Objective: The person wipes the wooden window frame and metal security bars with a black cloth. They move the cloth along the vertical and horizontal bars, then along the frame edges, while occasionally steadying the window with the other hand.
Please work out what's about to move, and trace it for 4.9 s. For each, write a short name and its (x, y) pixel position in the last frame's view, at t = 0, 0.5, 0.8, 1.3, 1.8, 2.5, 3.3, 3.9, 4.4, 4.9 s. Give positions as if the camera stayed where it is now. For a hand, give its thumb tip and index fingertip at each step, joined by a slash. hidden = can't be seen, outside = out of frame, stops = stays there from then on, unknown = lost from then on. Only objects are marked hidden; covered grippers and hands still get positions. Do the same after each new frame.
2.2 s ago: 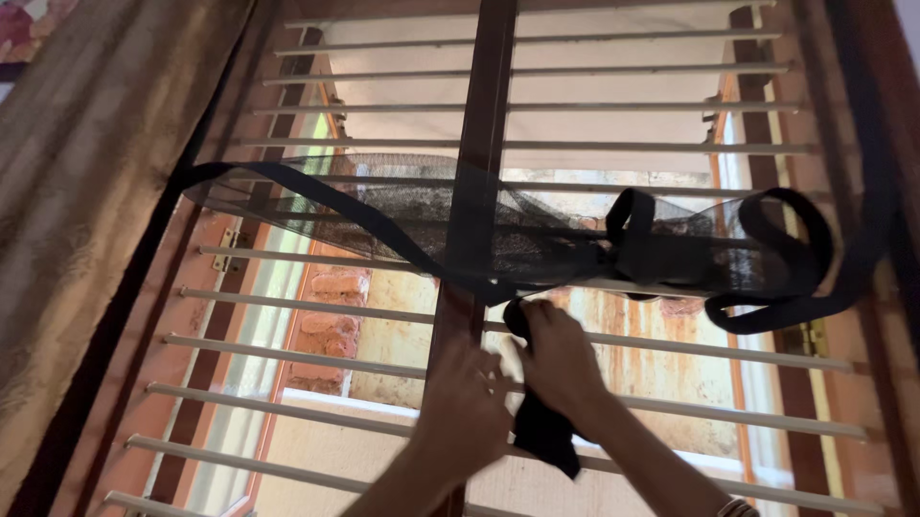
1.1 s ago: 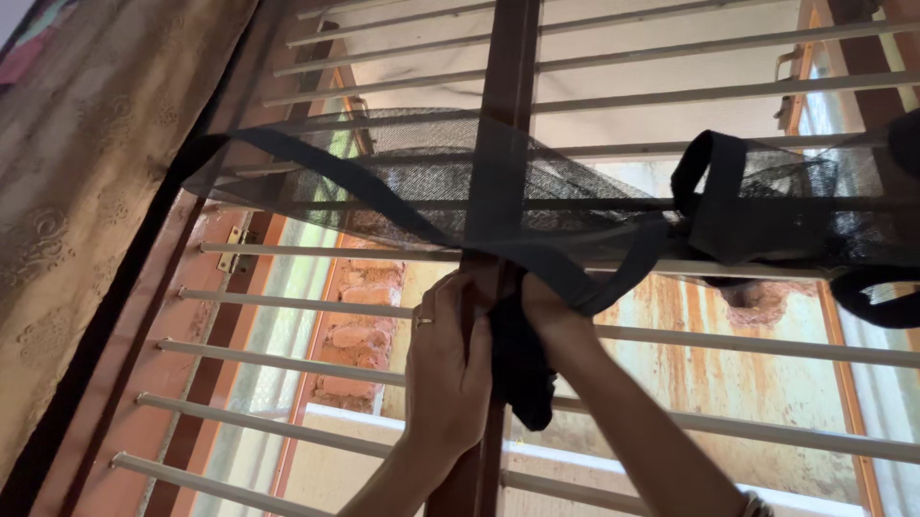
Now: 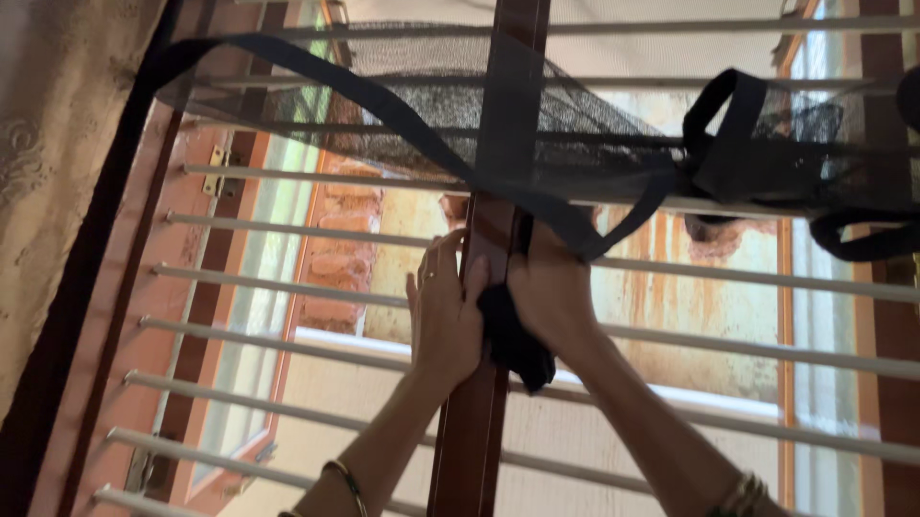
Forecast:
black cloth: (515, 342) (525, 405) (524, 390) (524, 434) (530, 448) (520, 437) (547, 440) (543, 463) outside (511, 454)
left hand: (482, 261)/(463, 226) (498, 340)/(461, 308) (502, 346)/(463, 309) (505, 352)/(466, 316) (509, 354)/(470, 317) (482, 402)/(457, 363) (483, 403)/(455, 367) (484, 408)/(457, 374) outside/(486, 451) outside/(545, 464)
right hand: (522, 255)/(531, 215) (532, 359)/(532, 296) (536, 306)/(540, 313) (524, 356)/(553, 303) (524, 372)/(550, 318) (511, 423)/(542, 355) (537, 373)/(538, 369) (538, 392)/(545, 382) (504, 489)/(508, 470) (511, 501)/(522, 433)

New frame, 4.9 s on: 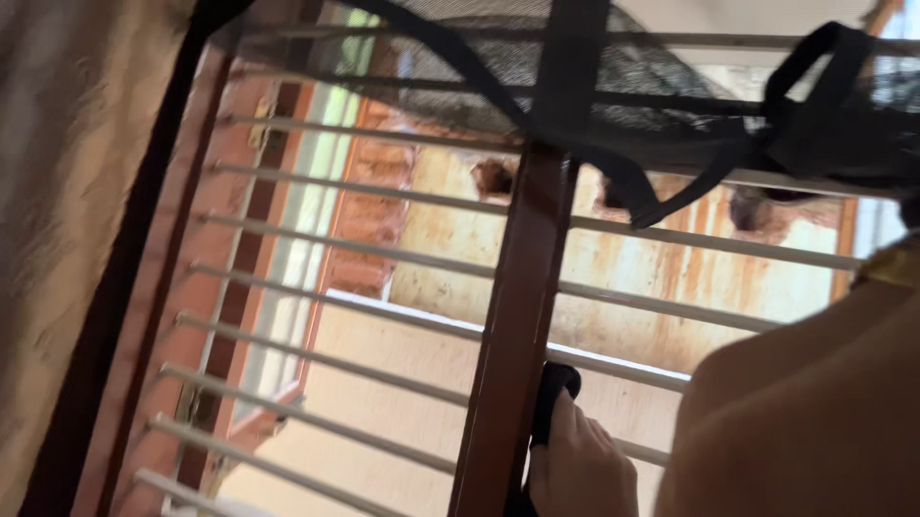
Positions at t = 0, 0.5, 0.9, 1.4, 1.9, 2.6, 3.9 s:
black cloth: (551, 402) (560, 403) (559, 481) (569, 435) (574, 417) (549, 510) outside
left hand: outside/(591, 429) outside/(605, 500) (552, 405)/(506, 372) (551, 402)/(505, 383) (546, 405)/(504, 389) (544, 409)/(503, 390) (538, 410)/(507, 392)
right hand: (547, 445)/(563, 384) (546, 446)/(571, 387) (564, 422)/(583, 373) (558, 460)/(591, 381) (561, 457)/(584, 387) outside/(566, 488) (558, 498)/(555, 424)

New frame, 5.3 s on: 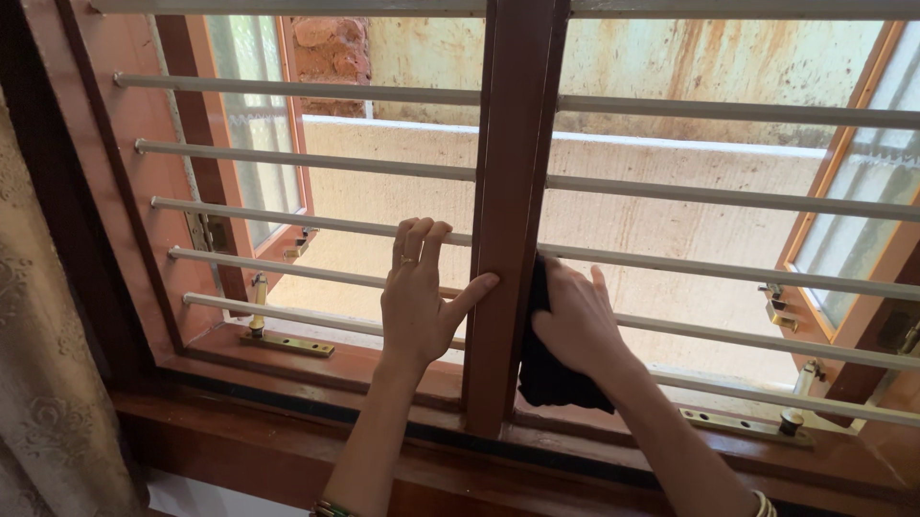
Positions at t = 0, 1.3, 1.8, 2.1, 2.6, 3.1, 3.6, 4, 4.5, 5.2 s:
black cloth: (553, 366) (527, 375) (530, 379) (530, 406) (516, 410) (516, 423) (522, 475) (516, 462) (516, 493) (513, 466)
left hand: (499, 277)/(447, 231) (492, 281)/(443, 232) (486, 289)/(444, 231) (476, 318)/(448, 280) (473, 327)/(444, 288) (475, 335)/(445, 297) stops
right hand: (543, 319)/(538, 275) (523, 325)/(535, 281) (544, 428)/(543, 352) (529, 370)/(526, 334) (516, 397)/(521, 327) (534, 446)/(525, 378) (527, 471)/(530, 391) (520, 482)/(525, 398) (513, 451)/(528, 379) (525, 498)/(511, 409)

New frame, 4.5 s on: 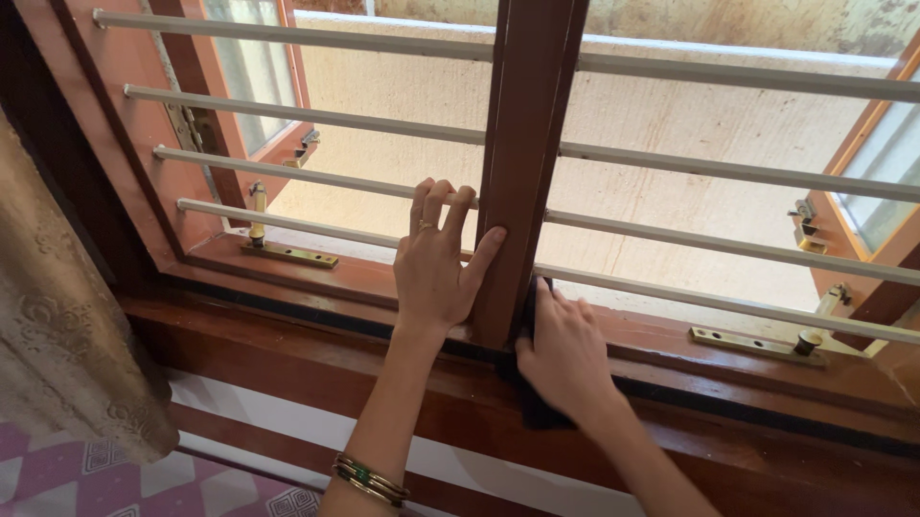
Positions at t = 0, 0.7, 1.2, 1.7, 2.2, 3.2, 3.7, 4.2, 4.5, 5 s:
black cloth: (529, 373) (528, 351) (544, 354) (654, 362) outside hidden hidden hidden hidden hidden
left hand: (502, 229)/(471, 192) (500, 231)/(468, 193) (503, 229)/(473, 191) (510, 217)/(481, 170) outside outside outside outside outside outside
right hand: (527, 339)/(546, 275) (537, 378)/(530, 300) (551, 358)/(539, 305) (691, 377)/(648, 349) outside unknown

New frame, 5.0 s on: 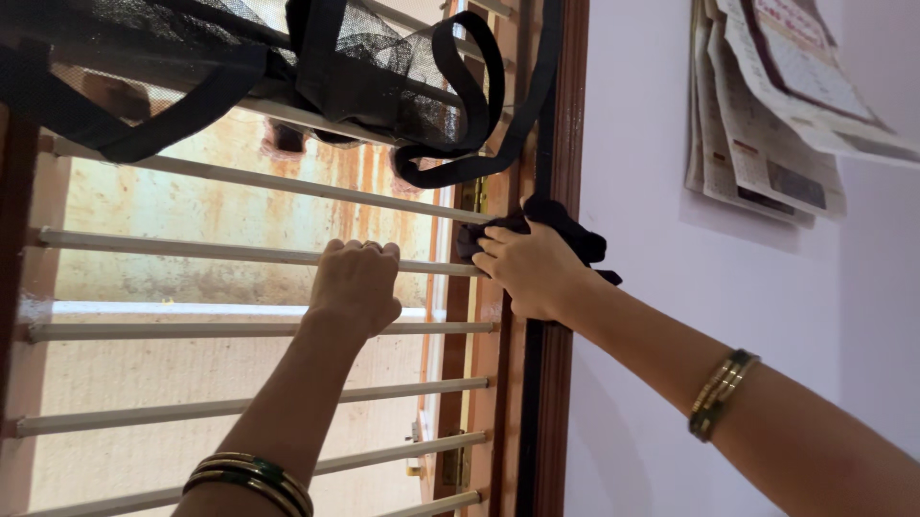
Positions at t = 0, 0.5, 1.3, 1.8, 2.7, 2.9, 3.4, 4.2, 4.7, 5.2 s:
black cloth: (553, 237) (549, 254) (546, 253) (614, 362) (494, 304) (502, 305) (513, 315) (524, 335) (528, 351) (543, 375)
left hand: (378, 294)/(379, 272) (383, 296)/(381, 274) (394, 296)/(388, 270) (395, 291)/(394, 271) (397, 291)/(393, 270) (393, 292)/(392, 273) (395, 300)/(393, 271) (399, 300)/(392, 269) (400, 366)/(376, 323) (407, 367)/(391, 315)
right hand: (521, 293)/(482, 256) (524, 310)/(489, 262) (512, 294)/(509, 275) (610, 309)/(588, 274) (507, 350)/(476, 302) (514, 357)/(485, 306) (497, 347)/(504, 332) (512, 359)/(508, 322) (503, 349)/(489, 301) (526, 381)/(529, 382)

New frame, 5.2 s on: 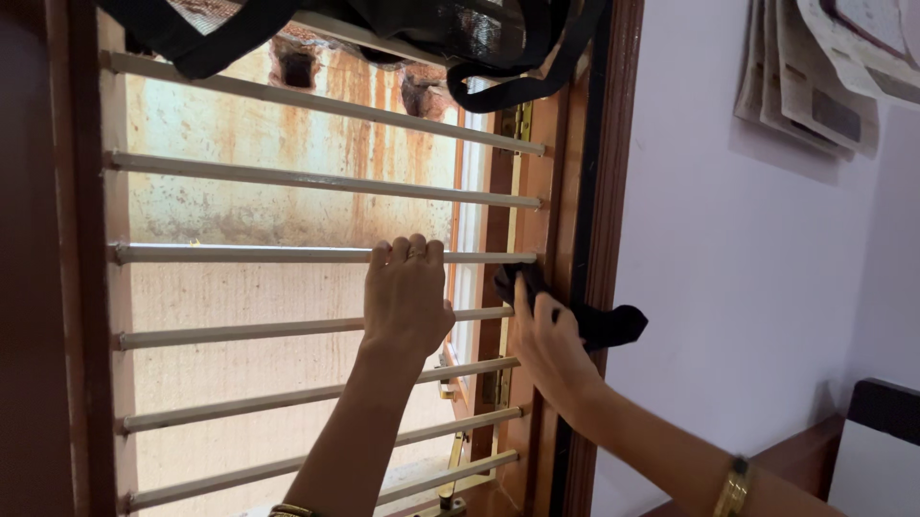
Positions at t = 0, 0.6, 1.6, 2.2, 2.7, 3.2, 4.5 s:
black cloth: (572, 313) (571, 309) (541, 304) (537, 352) (529, 361) (528, 366) (527, 412)
left hand: (443, 303)/(426, 253) (448, 301)/(429, 253) (460, 319)/(430, 246) (454, 321)/(428, 246) (454, 323)/(427, 253) (460, 322)/(430, 242) (451, 407)/(442, 358)
right hand: (555, 318)/(558, 319) (555, 321)/(564, 320) (540, 348)/(530, 287) (531, 388)/(523, 333) (528, 420)/(532, 347) (525, 424)/(531, 348) (519, 461)/(534, 387)

